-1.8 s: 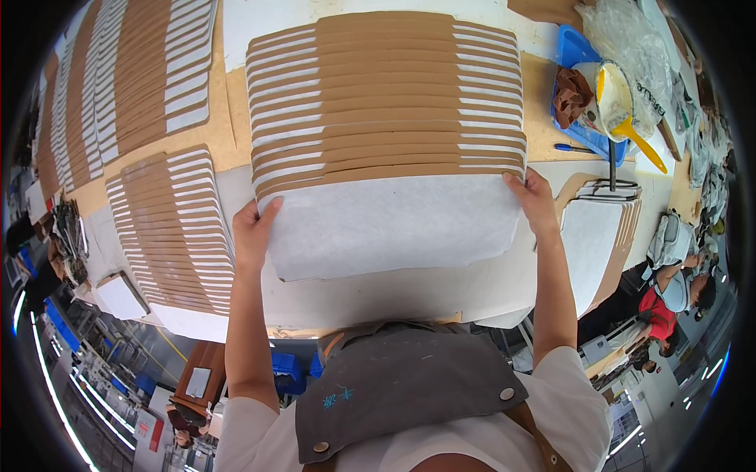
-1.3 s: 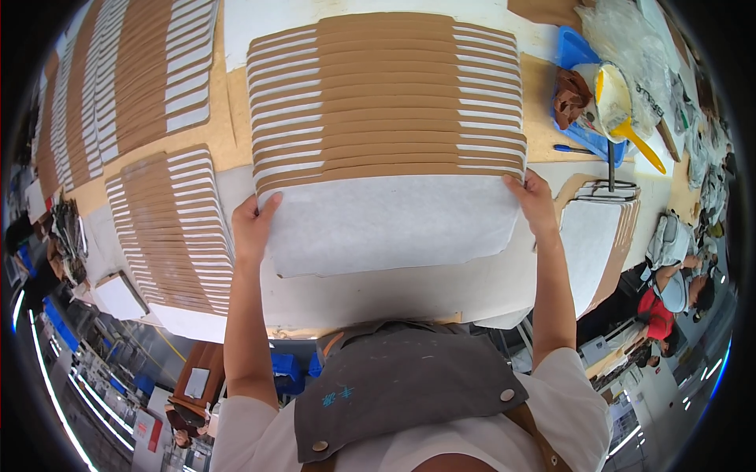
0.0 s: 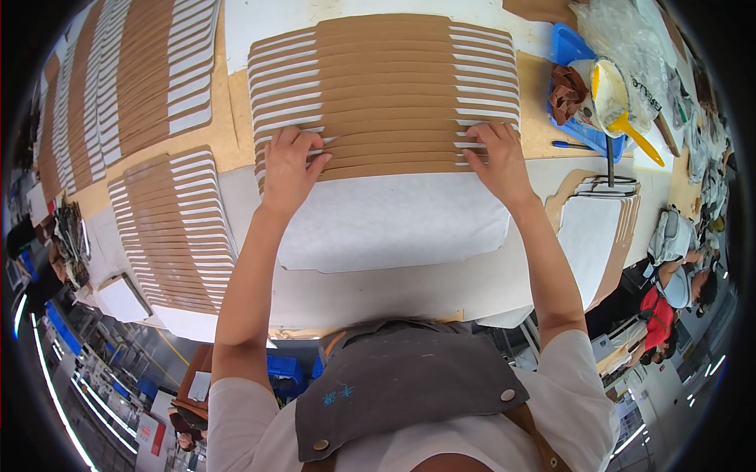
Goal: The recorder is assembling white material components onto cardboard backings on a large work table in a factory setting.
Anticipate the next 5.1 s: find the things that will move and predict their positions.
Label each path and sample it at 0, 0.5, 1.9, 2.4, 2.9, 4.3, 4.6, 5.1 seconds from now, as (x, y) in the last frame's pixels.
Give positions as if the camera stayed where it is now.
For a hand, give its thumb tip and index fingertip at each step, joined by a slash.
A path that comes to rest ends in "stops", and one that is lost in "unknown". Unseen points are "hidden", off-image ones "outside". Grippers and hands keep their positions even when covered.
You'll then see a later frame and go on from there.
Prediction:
left hand: (324, 157)/(318, 147) (312, 163)/(311, 157) (281, 198)/(265, 194) (326, 171)/(318, 160) (323, 168)/(316, 157) (280, 198)/(277, 205) (278, 194)/(262, 186) (324, 182)/(321, 172)
right hand: (472, 152)/(474, 137) (465, 154)/(461, 136) (501, 174)/(514, 170) (477, 162)/(479, 146) (471, 164)/(472, 154) (500, 178)/(500, 187) (504, 177)/(515, 169) (464, 171)/(464, 150)

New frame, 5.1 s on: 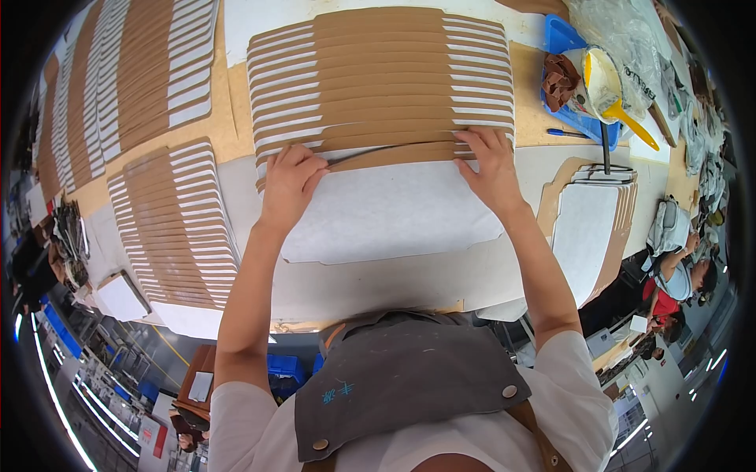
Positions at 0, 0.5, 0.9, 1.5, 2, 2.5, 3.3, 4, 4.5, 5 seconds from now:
left hand: (322, 173)/(319, 162) (281, 201)/(280, 201) (278, 198)/(279, 200) (279, 199)/(278, 196) (276, 198)/(275, 199) (279, 198)/(276, 201) (278, 195)/(277, 199) (334, 177)/(329, 165) (278, 197)/(279, 196) (282, 194)/(280, 196)
right hand: (461, 161)/(461, 139) (499, 173)/(502, 178) (496, 175)/(495, 179) (500, 174)/(497, 175) (495, 174)/(498, 178) (498, 173)/(498, 175) (496, 170)/(502, 182) (453, 167)/(454, 146) (498, 176)/(496, 174) (499, 175)/(499, 178)

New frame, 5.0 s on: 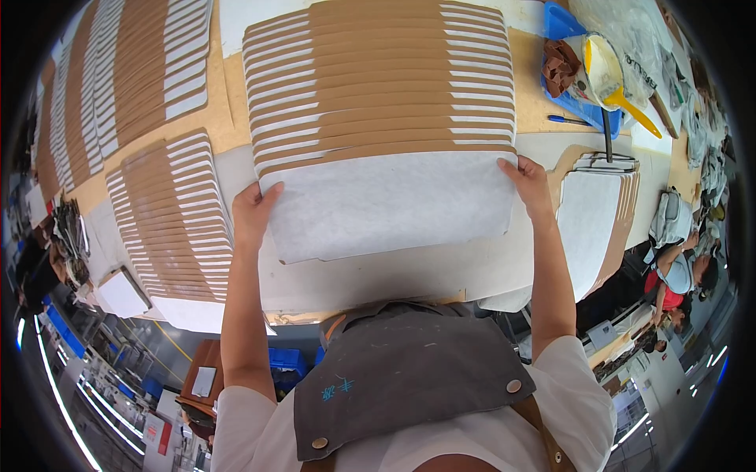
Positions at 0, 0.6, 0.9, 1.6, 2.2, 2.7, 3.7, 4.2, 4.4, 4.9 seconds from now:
left hand: (280, 184)/(278, 186) (277, 184)/(275, 184) (275, 186)/(265, 201) (295, 170)/(277, 147) (320, 132)/(311, 114) (306, 145)/(299, 137) (274, 177)/(272, 182) (375, 155)/(363, 112) (388, 151)/(373, 111) (351, 186)/(329, 158)
right hand: (500, 163)/(499, 166) (496, 160)/(500, 171) (496, 159)/(496, 165) (486, 152)/(496, 133) (417, 151)/(425, 116) (429, 132)/(422, 105) (498, 135)/(498, 141) (437, 136)/(442, 101) (420, 141)/(431, 104) (433, 149)/(438, 114)

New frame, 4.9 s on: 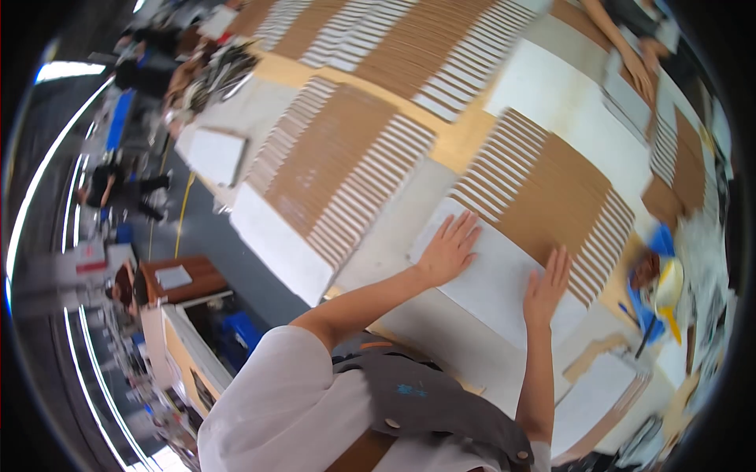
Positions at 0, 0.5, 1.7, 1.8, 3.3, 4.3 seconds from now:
bunch of white-lined brown panels: (214, 156) (214, 156) (203, 154) (211, 151) (434, 344) (431, 347)
left hand: (468, 255)/(473, 225) (283, 180)/(271, 163) (225, 172)/(223, 171) (234, 189)/(233, 187) (418, 302)/(433, 283) (421, 309)/(422, 305)
right hand: (536, 271)/(555, 250) (484, 273)/(499, 251) (240, 153)/(252, 156) (236, 150)/(245, 151) (482, 355)/(504, 343) (479, 348)/(485, 341)

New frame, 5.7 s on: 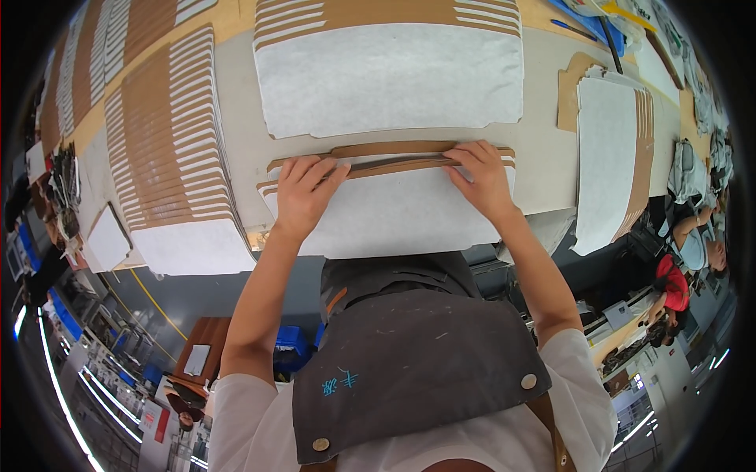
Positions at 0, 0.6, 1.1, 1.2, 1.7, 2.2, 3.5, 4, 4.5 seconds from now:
bunch of white-lined brown panels: (393, 210) (395, 211) (396, 213) (397, 211) (401, 175) (395, 111) (395, 115) (396, 116) (397, 106)
left hand: (343, 177)/(342, 168) (333, 157)/(325, 157) (339, 175)/(333, 171) (316, 172)/(307, 167) (272, 172)/(274, 166) (276, 94)/(275, 94) (279, 98)/(277, 99) (274, 99)/(273, 100) (308, 62)/(295, 45)
right hand: (450, 169)/(451, 156) (462, 162)/(469, 162) (457, 164)/(460, 155) (477, 162)/(484, 157) (534, 146)/(528, 146) (509, 80)/(505, 84) (510, 85)/(513, 94) (506, 82)/(515, 99) (485, 66)/(490, 46)

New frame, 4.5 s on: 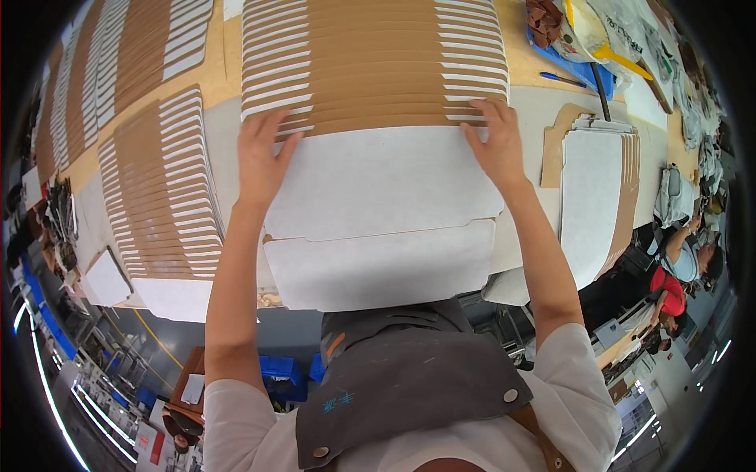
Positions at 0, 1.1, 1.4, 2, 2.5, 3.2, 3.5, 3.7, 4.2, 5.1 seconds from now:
left hand: (297, 130)/(283, 112) (270, 164)/(272, 167) (269, 161)/(270, 166) (268, 157)/(268, 166) (268, 157)/(266, 166) (319, 141)/(313, 127) (298, 162)/(288, 155) (266, 174)/(260, 183) stops
right hand: (471, 126)/(477, 105) (496, 137)/(494, 137) (496, 135)/(494, 133) (493, 134)/(493, 136) (493, 133)/(494, 135) (435, 136)/(434, 112) (462, 134)/(464, 117) (499, 141)/(500, 139) (496, 139)/(494, 144) (495, 138)/(508, 145)

